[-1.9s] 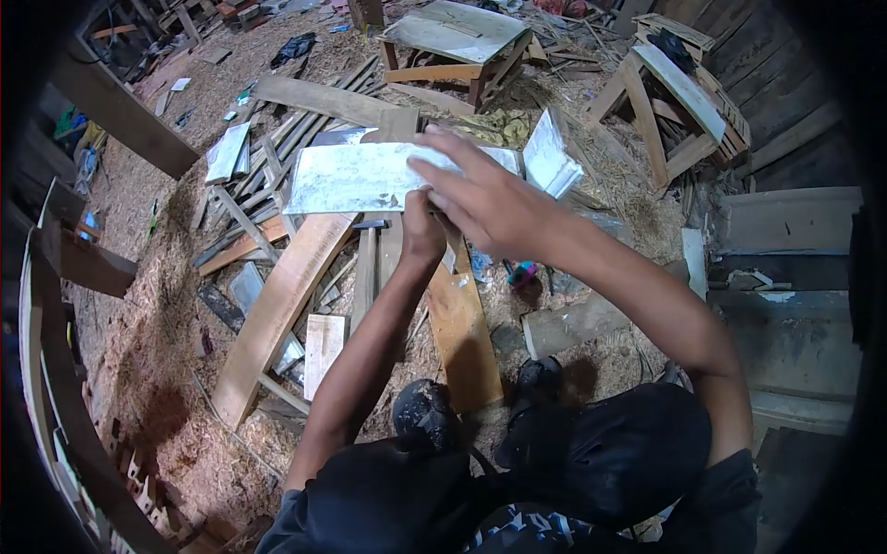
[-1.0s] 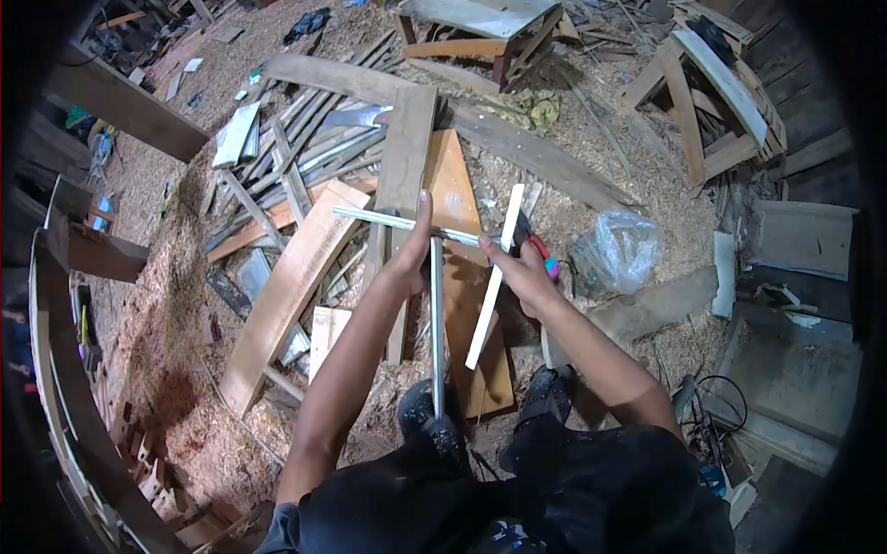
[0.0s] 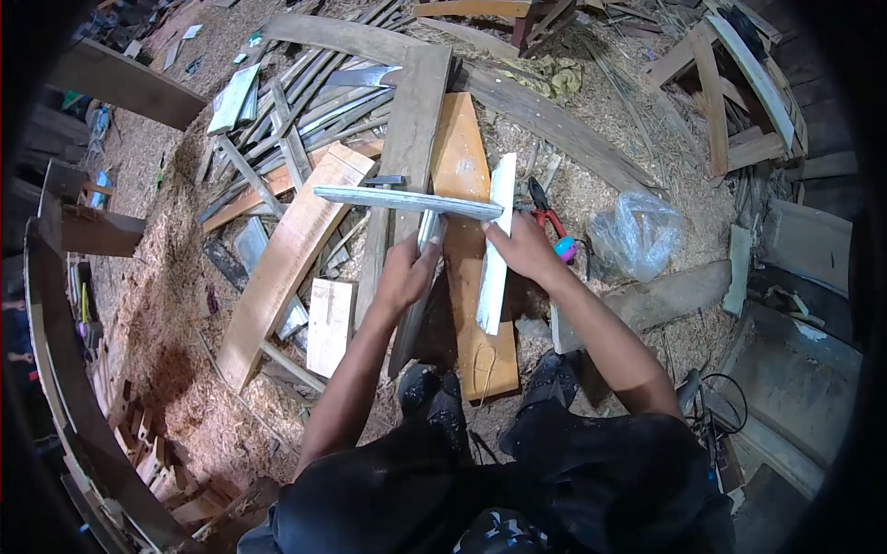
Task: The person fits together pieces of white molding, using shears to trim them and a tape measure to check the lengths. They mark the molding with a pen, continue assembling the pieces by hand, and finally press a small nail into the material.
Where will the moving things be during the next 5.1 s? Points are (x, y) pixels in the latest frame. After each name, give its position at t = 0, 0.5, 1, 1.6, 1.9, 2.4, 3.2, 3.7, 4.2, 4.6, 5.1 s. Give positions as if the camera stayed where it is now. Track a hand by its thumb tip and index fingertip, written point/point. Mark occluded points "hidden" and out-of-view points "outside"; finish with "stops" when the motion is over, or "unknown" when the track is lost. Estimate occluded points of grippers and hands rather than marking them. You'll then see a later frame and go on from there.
T-shaped white molding assembly: (423, 202) (436, 203) (442, 211) (435, 216) (435, 216) (437, 217) (406, 221) (407, 219) (405, 220) (424, 208) (437, 209)
straight white molding board: (417, 294) (452, 303) (463, 308) (455, 315) (454, 318) (479, 319) (450, 321) (456, 307) (467, 301) (469, 302) (477, 298)
left hand: (433, 241)/(427, 248) (461, 240)/(443, 257) (474, 245)/(455, 244) (463, 263)/(454, 231) (469, 252)/(453, 234) (502, 287)/(461, 240) (458, 266)/(445, 257) (458, 250)/(445, 243) (430, 234)/(419, 218) (432, 220)/(418, 212) (444, 222)/(446, 201)
right hand: (487, 223)/(494, 220) (512, 212)/(532, 196) (510, 227)/(526, 210) (505, 236)/(527, 207) (501, 238)/(525, 213) (501, 240)/(521, 206) (487, 262)/(496, 225) (488, 255)/(511, 213) (459, 329)/(481, 287) (467, 325)/(484, 291) (469, 316)/(490, 287)

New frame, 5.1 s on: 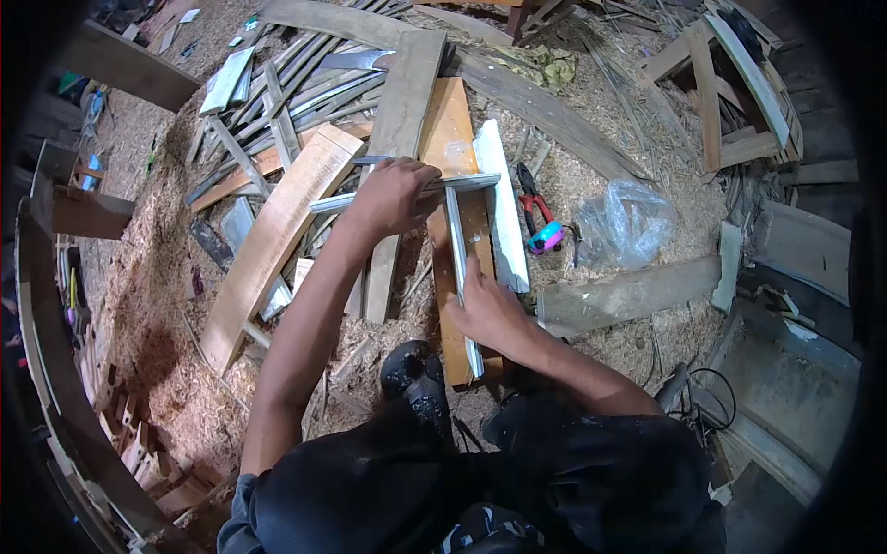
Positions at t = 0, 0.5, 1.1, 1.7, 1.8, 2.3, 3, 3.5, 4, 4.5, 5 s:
pink and teal tape measure: (546, 238) (546, 238) (543, 240) (507, 209) (523, 203) (539, 180) (533, 181) (530, 181) (528, 182) (544, 182) (562, 213)
left hand: (430, 201)/(433, 180) (437, 206)/(443, 183) (461, 195)/(474, 180) (479, 205)/(480, 210) (452, 188)/(451, 198) (441, 176)/(433, 166) (441, 190)/(446, 176) (441, 201)/(446, 191) (437, 205)/(446, 194) (432, 187)/(440, 174) (442, 190)/(430, 180)
right hand: (452, 296)/(475, 269) (462, 258)/(484, 245) (548, 251)/(542, 230) (508, 223)/(507, 190) (523, 217)/(521, 186) (536, 197)/(523, 176) (529, 196)/(516, 176) (529, 196)/(514, 175) (528, 197)/(514, 175) (541, 194)/(528, 168) (553, 210)/(563, 182)

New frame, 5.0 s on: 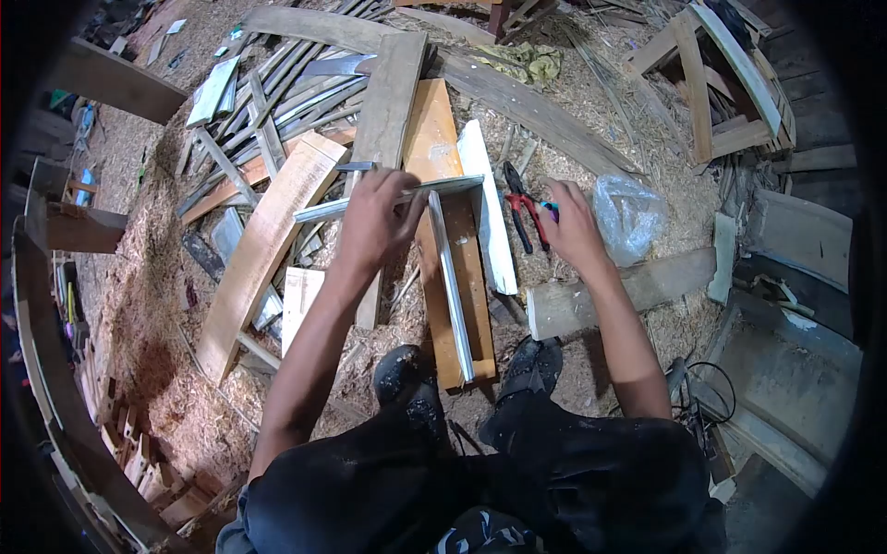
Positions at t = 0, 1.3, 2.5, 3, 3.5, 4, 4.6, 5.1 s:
T-shaped white molding assembly: (409, 193) (405, 134) (430, 230) (428, 235) (427, 216) (437, 205) (431, 208) (423, 212)
straight white molding board: (450, 287) (443, 241) hidden hidden hidden hidden hidden hidden
left hand: (424, 195)/(411, 185) (456, 212)/(425, 157) (487, 273)/(446, 163) (523, 294)/(490, 196) (515, 276)/(491, 193) (523, 276)/(504, 205) (462, 234)/(484, 210) (510, 269)/(505, 223)
right hand: (540, 209)/(549, 180) (514, 180)/(528, 119) (519, 257)/(548, 219) (519, 269)/(549, 222) (516, 250)/(535, 209) (525, 238)/(553, 198) (516, 261)/(557, 197) (553, 205)/(560, 135)

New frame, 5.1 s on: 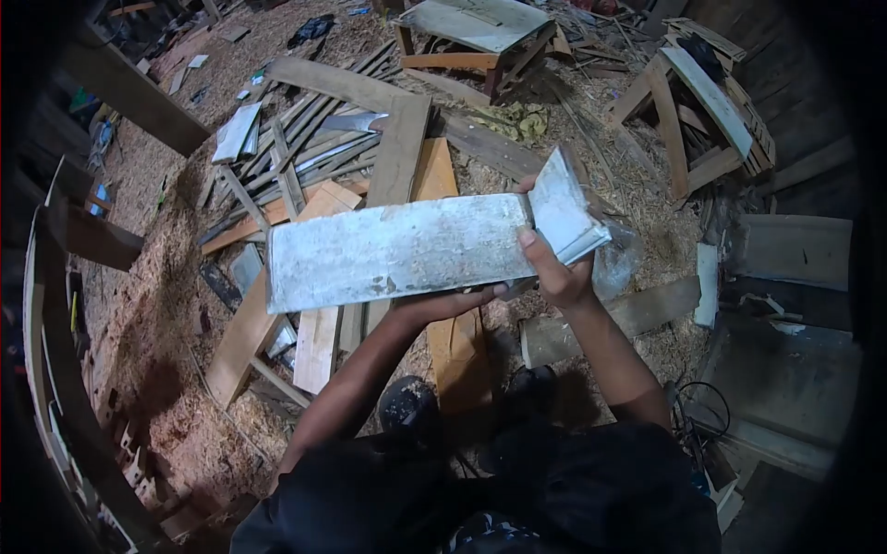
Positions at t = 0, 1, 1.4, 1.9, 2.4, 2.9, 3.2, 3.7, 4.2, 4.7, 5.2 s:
T-shaped white molding assembly: (432, 245) (409, 250) (411, 253) (404, 200) (421, 195) (423, 231) (420, 215) (421, 239) (408, 210) (417, 170) (425, 190)
straight white molding board: hidden hidden hidden (437, 297) (425, 305) (418, 326) (423, 314) (426, 334) (423, 311) (440, 259) (447, 267)
left hand: (501, 292)/(496, 258) (474, 292)/(475, 268) (478, 300)/(476, 262) (420, 205)/(434, 207) (455, 217)/(461, 221) (434, 230)/(447, 257) (435, 218)/(452, 239) (435, 220)/(461, 257) (429, 222)/(445, 233) (455, 206)/(447, 173) (490, 239)/(471, 189)
right hand: (528, 235)/(533, 184) (507, 249)/(507, 193) (506, 251)/(510, 194) (494, 194)/(498, 155) (493, 181)/(502, 152) (480, 218)/(485, 217) (481, 201)/(488, 209) (479, 219)/(475, 237) (478, 215)/(491, 182) (505, 160)/(499, 118) (531, 195)/(518, 134)

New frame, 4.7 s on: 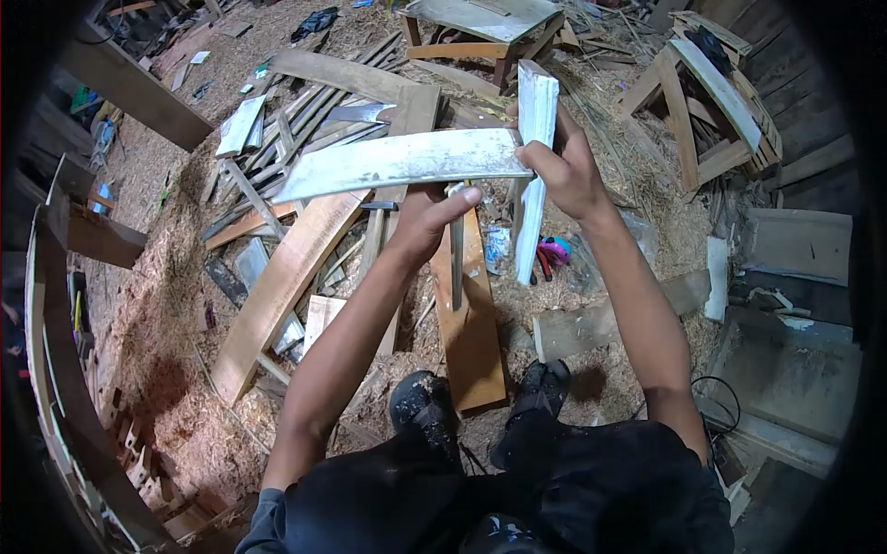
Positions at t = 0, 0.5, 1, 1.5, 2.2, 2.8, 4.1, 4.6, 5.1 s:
T-shaped white molding assembly: (432, 157) (441, 177) (435, 194) (427, 184) (405, 170) (399, 165) (420, 142) (424, 153) (432, 187)
straight white molding board: (456, 249) (464, 258) (463, 268) (461, 264) (454, 243) (455, 240) (456, 233) (457, 237) (459, 265)
pink and teal tape measure: (556, 251) (556, 251) hidden hidden hidden (531, 246) (503, 246) stops
left hand: (472, 193)/(461, 161) (510, 228)/(487, 178) (496, 247)/(488, 203) (490, 223)/(485, 190) (445, 181)/(453, 170) (440, 170)/(438, 153) (474, 162)/(468, 142) (485, 205)/(467, 162) (483, 240)/(481, 208)
right hand: (524, 146)/(517, 103) (552, 182)/(538, 120) (548, 198)/(537, 134) (534, 187)/(527, 130) (540, 226)/(553, 210) (525, 240)/(530, 227) (512, 148)/(516, 113) (519, 162)/(518, 131) (532, 196)/(529, 150)

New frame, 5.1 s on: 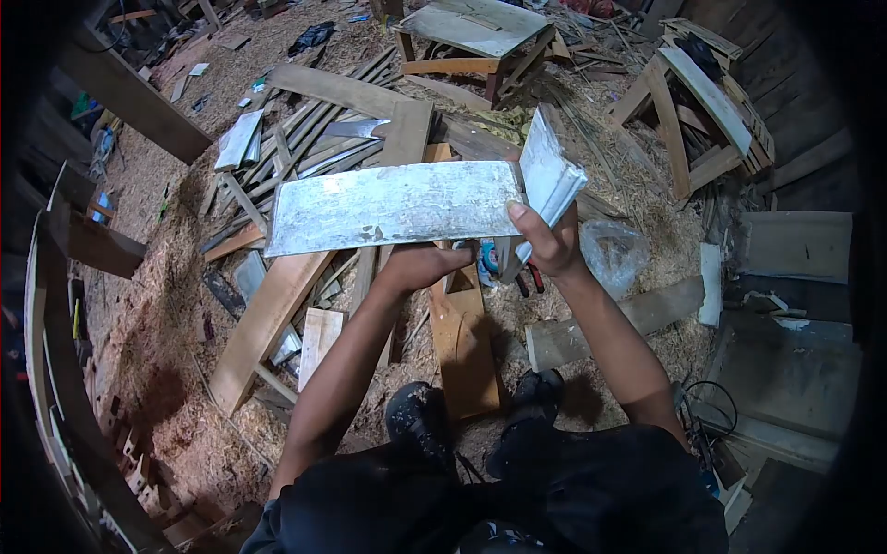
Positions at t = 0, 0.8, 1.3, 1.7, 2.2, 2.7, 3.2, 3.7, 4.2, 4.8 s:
T-shaped white molding assembly: (423, 202) (427, 210) (435, 220) (431, 219) (432, 214) (419, 249) (424, 265) (413, 268) (402, 271) (402, 271)
straight white molding board: (449, 277) (448, 279) (455, 278) (461, 277) (460, 279) (446, 338) (453, 345) (483, 333) stops
left hand: (473, 253)/(471, 222) (470, 253)/(457, 155) (472, 273)/(473, 172) (450, 277)/(467, 176) (456, 264)/(470, 166) (443, 262)/(444, 239) (441, 272)/(441, 258) (560, 247)/(572, 238) (569, 256)/(567, 246) (566, 259)/(571, 242)
right hand: (518, 209)/(516, 165) (516, 217)/(507, 169) (544, 252)/(531, 147) (529, 219)/(522, 217) (500, 255)/(516, 174) (468, 235)/(468, 238) (465, 252)/(477, 266) (616, 249)/(615, 243) (585, 264)/(590, 255) (585, 264)/(583, 254)

